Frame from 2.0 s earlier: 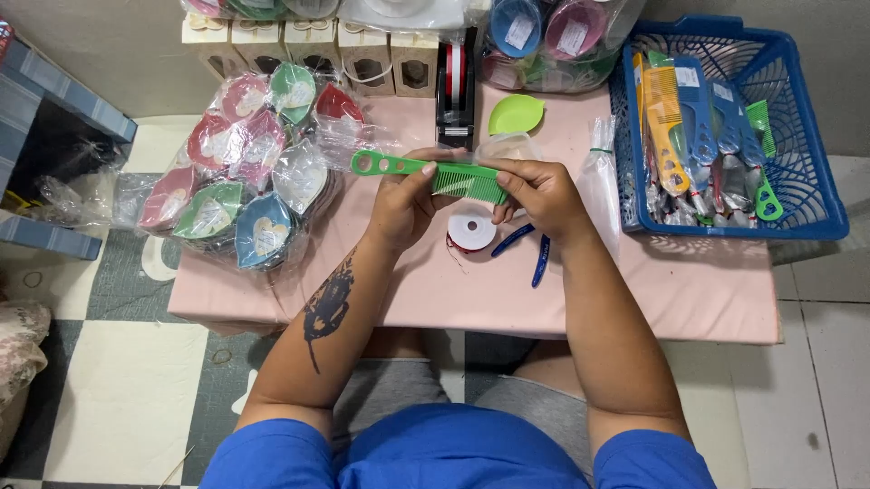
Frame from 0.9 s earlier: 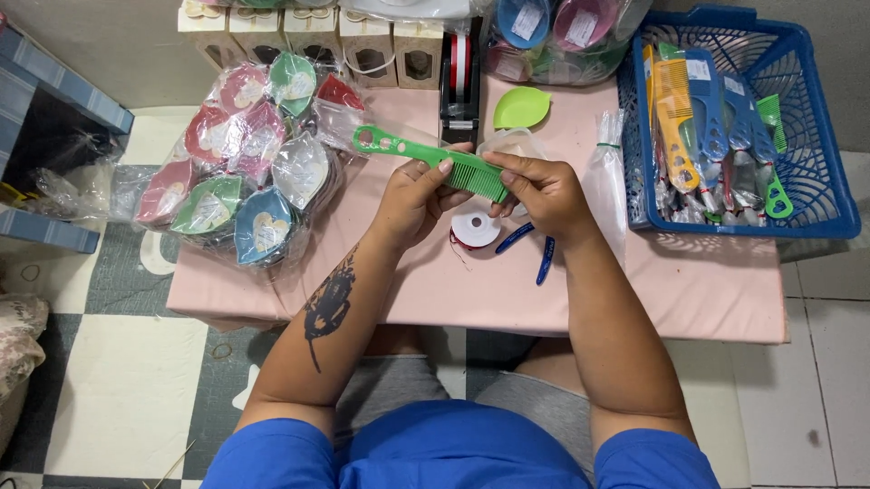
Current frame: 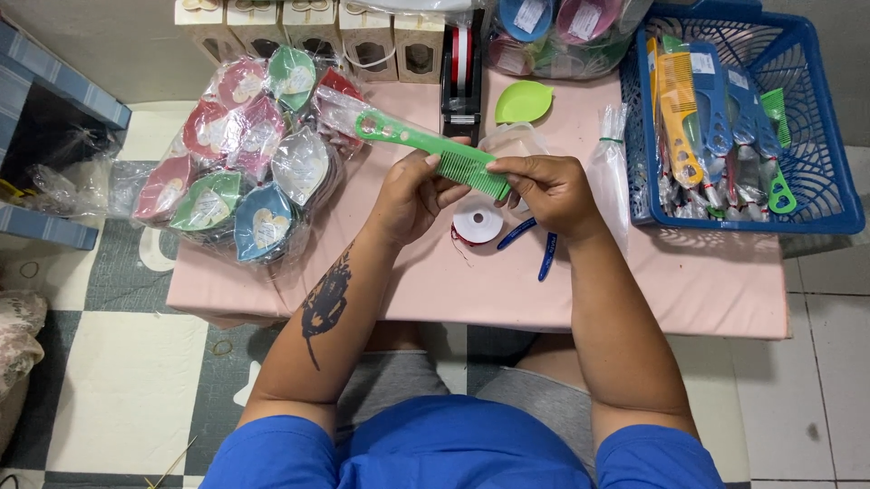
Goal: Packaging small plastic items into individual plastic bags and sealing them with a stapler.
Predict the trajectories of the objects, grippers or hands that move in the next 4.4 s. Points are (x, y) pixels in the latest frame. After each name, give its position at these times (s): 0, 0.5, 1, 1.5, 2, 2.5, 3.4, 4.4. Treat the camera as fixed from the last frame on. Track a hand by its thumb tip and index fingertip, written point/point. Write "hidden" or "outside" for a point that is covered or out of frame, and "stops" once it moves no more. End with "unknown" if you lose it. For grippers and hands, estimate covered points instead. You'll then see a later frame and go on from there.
green comb in clear plastic sleeve: (432, 149) (431, 149) (427, 151) (419, 152) (424, 153) (428, 157) (368, 116) (372, 122)
left hand: (439, 154)/(462, 142) (455, 169)/(462, 170) (455, 159)/(452, 169) (453, 158)/(450, 161) (457, 159)/(455, 161) (469, 160)/(467, 168) (398, 115)/(401, 120) (403, 116)/(405, 122)
right hand: (509, 173)/(491, 165) (505, 173)/(488, 168) (503, 172)/(481, 169) (519, 175)/(501, 155) (503, 161)/(496, 163) (505, 159)/(500, 157) (507, 143)/(498, 129) (465, 107)/(466, 110)

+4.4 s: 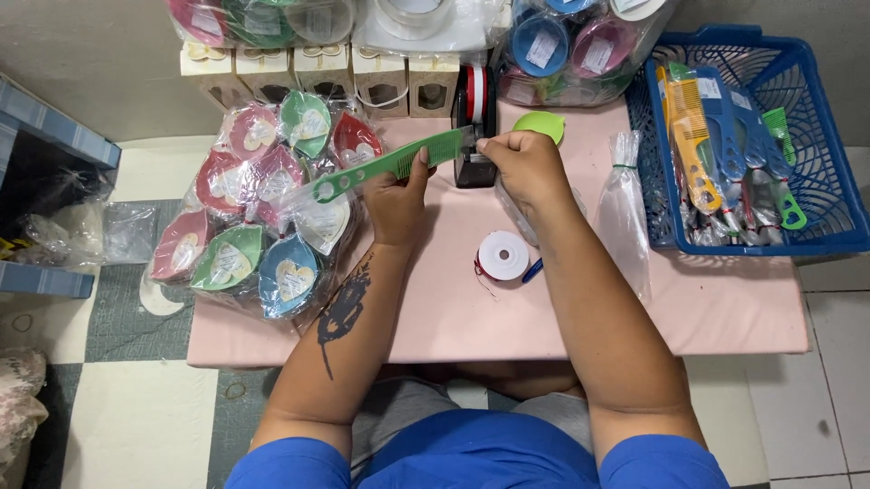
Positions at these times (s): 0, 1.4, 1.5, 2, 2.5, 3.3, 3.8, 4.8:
green comb in clear plastic sleeve: (389, 163) (392, 166) (398, 167) (408, 174) (415, 177) (404, 170) (435, 174) (503, 225)
left hand: (421, 157)/(422, 161) (419, 165)/(418, 170) (431, 163)/(429, 168) (437, 172)/(437, 178) (441, 171)/(443, 180) (433, 163)/(434, 173) (470, 183)/(466, 189) (502, 211)/(493, 216)
right hand: (482, 144)/(482, 146) (498, 158)/(499, 154) (502, 156)/(502, 151) (468, 178)/(476, 160) (468, 175)/(471, 170) (470, 186)/(453, 166) (507, 188)/(500, 180) (502, 186)/(499, 174)

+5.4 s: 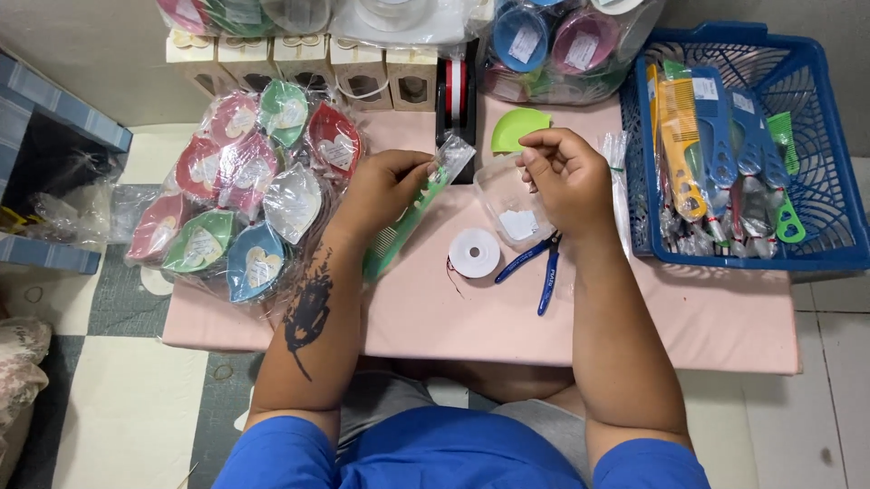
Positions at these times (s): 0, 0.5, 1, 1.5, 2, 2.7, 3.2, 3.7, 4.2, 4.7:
green comb in clear plastic sleeve: (408, 217) (411, 241) stops
blue-handled cutting pliers: (538, 265) (538, 265) (538, 265) (538, 265) (538, 265) (539, 258) (559, 265) (561, 272) (554, 281) (539, 270)
left hand: (430, 166)/(437, 159) (463, 213)/(459, 203) (478, 256)/(480, 251) (491, 273)/(495, 268) (517, 277)/(511, 274) (514, 265)/(524, 267) (511, 259)/(525, 254) (507, 255)/(521, 242) stops
right hand: (529, 149)/(525, 141) (486, 268)/(480, 260) (467, 289)/(470, 292) (501, 285)/(505, 281) (528, 271)/(531, 270) (548, 274)/(557, 250) (584, 268)/(564, 248) (537, 296)/(556, 243) (546, 286)/(541, 254) (527, 273)/(534, 247)

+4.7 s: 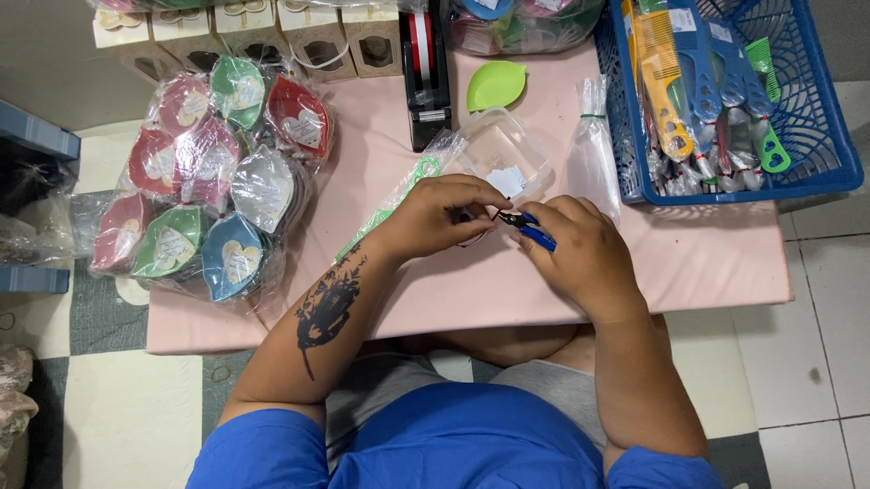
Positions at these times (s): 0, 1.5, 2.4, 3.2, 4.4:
blue-handled cutting pliers: (531, 228) (526, 229) (525, 227) (525, 230) (513, 236)
left hand: (496, 224)/(509, 207) (497, 227)/(512, 210) (497, 229)/(513, 211) (499, 231)/(515, 213) (495, 224)/(481, 229)
right hand: (518, 234)/(522, 207) (534, 226)/(537, 219) (534, 222)/(540, 225) (533, 224)/(540, 227) (521, 228)/(529, 228)

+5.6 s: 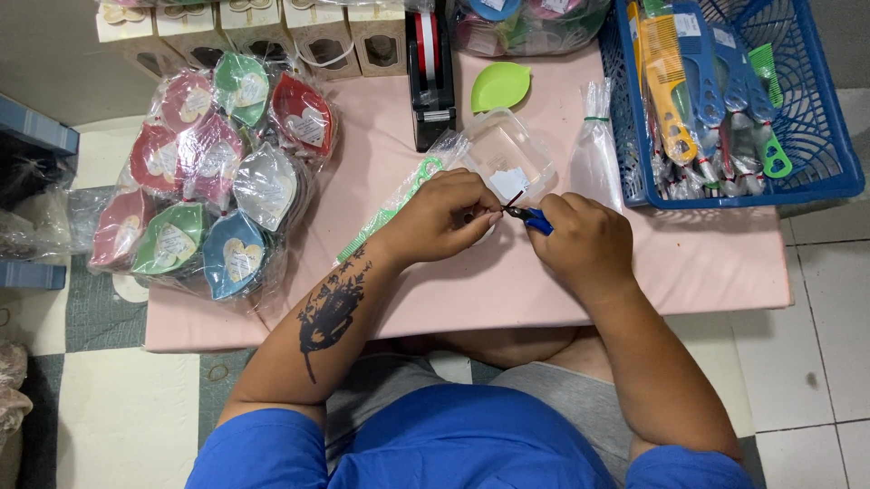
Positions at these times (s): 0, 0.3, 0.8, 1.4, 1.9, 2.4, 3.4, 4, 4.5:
blue-handled cutting pliers: (533, 219) (530, 214) (536, 222) (527, 216) (528, 211) (513, 229) (525, 231) stops
short red twist tie piece: (514, 200) (512, 199) (510, 196) (507, 191) (509, 188) (497, 208) (480, 194) (456, 127) (462, 202)
left hand: (501, 216)/(499, 216) (500, 209)/(500, 214) (500, 208)/(503, 215) (493, 203)/(492, 215) (495, 207)/(493, 218) (503, 211)/(506, 203) (490, 192)/(485, 187) (414, 165)/(390, 143) (423, 206)/(409, 183)
right hand: (545, 213)/(548, 220) (540, 199)/(552, 216) (522, 223)/(550, 242) (526, 215)/(546, 231) (533, 208)/(544, 220) (528, 227)/(535, 232) (506, 214)/(515, 181) (473, 128)/(461, 121) (476, 199)/(469, 199)

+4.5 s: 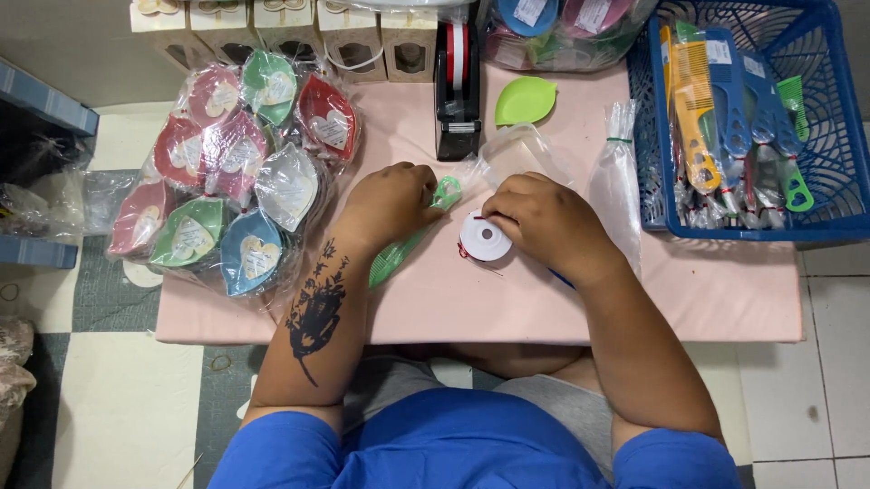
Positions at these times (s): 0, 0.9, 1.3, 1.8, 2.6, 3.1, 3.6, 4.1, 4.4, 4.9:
green comb in clear plastic sleeve: (412, 234) (432, 191) (421, 194) (421, 200) (416, 212) (417, 214) (411, 210) (409, 202) (408, 194) (418, 189)
left hand: (441, 217)/(428, 192) (476, 183)/(476, 159) (477, 182)/(478, 166) (475, 181)/(479, 172) (467, 189)/(468, 184) (469, 192)/(472, 189) (467, 183)/(470, 182) (471, 183)/(470, 178) (473, 176)/(477, 172) (477, 189)/(483, 158)
right hand: (496, 215)/(489, 215) (496, 173)/(494, 148) (489, 172)/(488, 162) (495, 172)/(490, 165) (484, 207)/(473, 200) (483, 205)/(479, 202) (482, 192)/(480, 190) (484, 180)/(481, 174) (494, 173)/(489, 168) (488, 180)/(482, 180)

